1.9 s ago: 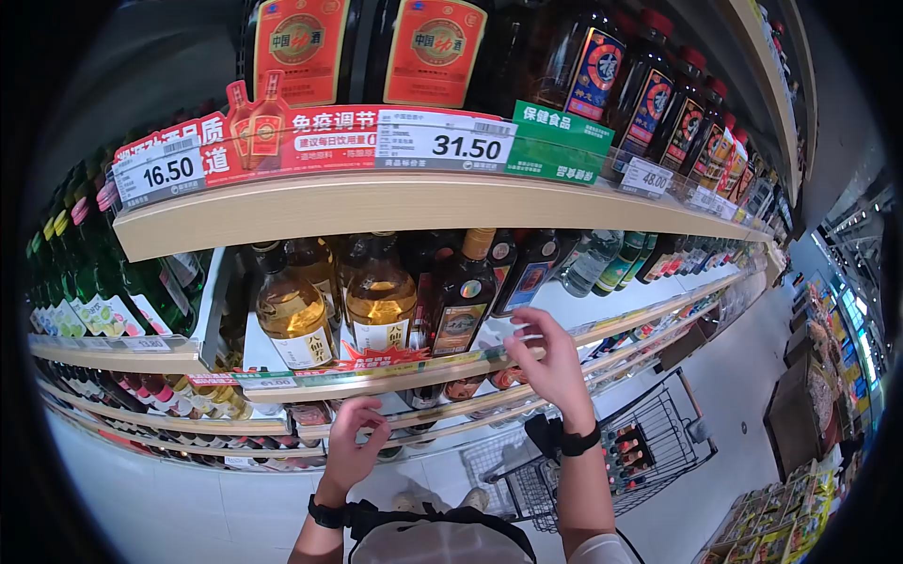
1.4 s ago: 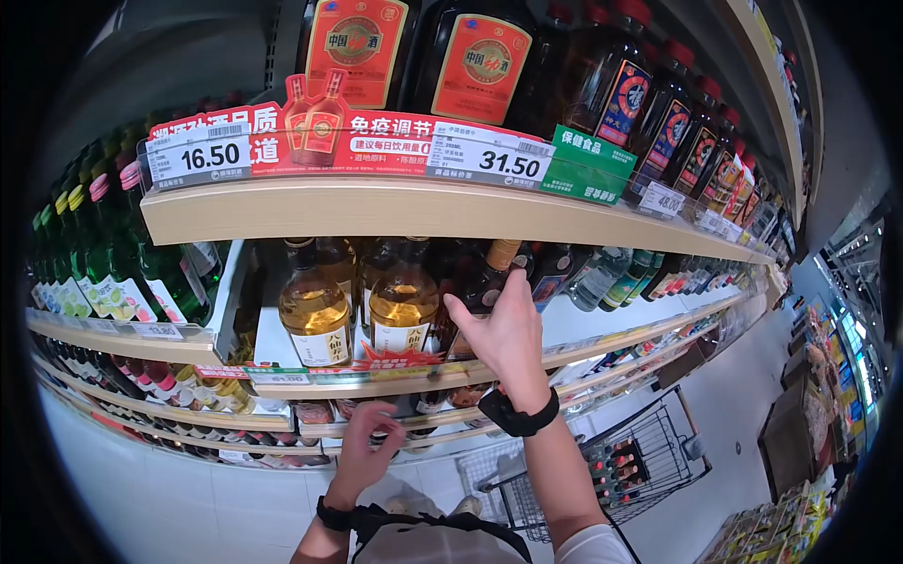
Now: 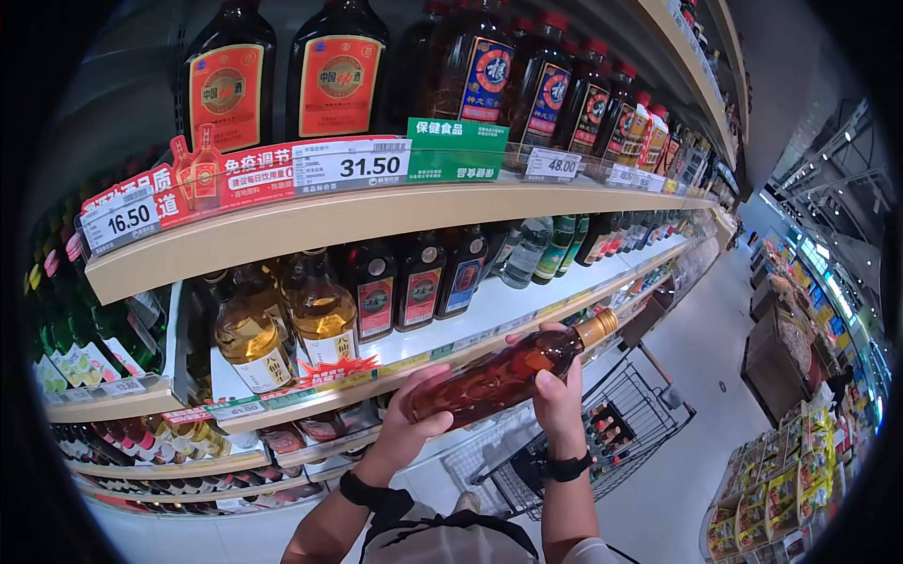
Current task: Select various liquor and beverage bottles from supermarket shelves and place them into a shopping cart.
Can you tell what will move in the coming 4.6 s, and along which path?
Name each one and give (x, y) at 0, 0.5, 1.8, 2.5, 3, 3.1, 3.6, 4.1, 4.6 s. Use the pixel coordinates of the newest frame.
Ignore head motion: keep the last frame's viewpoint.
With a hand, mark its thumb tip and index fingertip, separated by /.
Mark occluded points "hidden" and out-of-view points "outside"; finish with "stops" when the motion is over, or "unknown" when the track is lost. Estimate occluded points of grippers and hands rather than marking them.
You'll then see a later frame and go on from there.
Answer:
dark amber liquor bottle with gold cap: (502, 375) (534, 396) (618, 444) (614, 450) (577, 452) (569, 454) (550, 453) (542, 451) (552, 445)
left hand: (449, 415)/(442, 366) (499, 450)/(475, 394) (591, 436)/(602, 450) (557, 424)/(554, 426) (552, 424)/(551, 426) (553, 426)/(550, 428) (536, 429)/(533, 429) stops
right hand: (539, 372)/(546, 325) (546, 424)/(570, 348) (643, 433)/(643, 423) (615, 447)/(624, 446) (569, 456)/(577, 448) (561, 458)/(568, 449) (543, 453)/(549, 446) (534, 452)/(541, 443) (545, 453)/(553, 443)

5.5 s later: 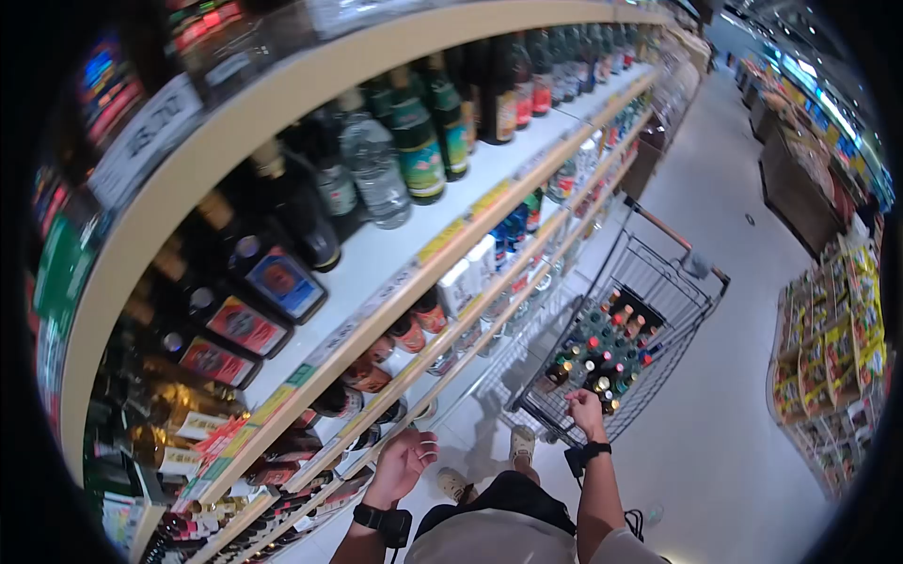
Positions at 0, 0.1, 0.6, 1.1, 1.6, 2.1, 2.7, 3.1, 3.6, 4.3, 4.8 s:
golden liquor bottle with white label: (183, 409) (183, 409) (183, 409) (183, 409) (183, 409) (174, 391) (180, 392) (184, 380) (215, 386) (312, 443) (468, 418)
left hand: (414, 436)/(420, 439) (399, 445)/(406, 447) (307, 472)/(314, 474) (270, 491)/(269, 486) (220, 496)/(225, 493) (224, 500)/(230, 497) (232, 503)/(236, 495) (213, 496)/(209, 468) (192, 463)/(210, 435) (239, 475)/(270, 456) (390, 439)/(430, 433)
right hand: (573, 402)/(567, 399) (562, 405)/(555, 399) (452, 395)/(440, 392) (290, 404)/(287, 395) (161, 451)/(139, 392) (154, 441)/(146, 395) (158, 439)/(154, 403) (142, 408)/(153, 369) (165, 400)/(185, 372) (258, 443)/(252, 433) (504, 401)/(491, 400)

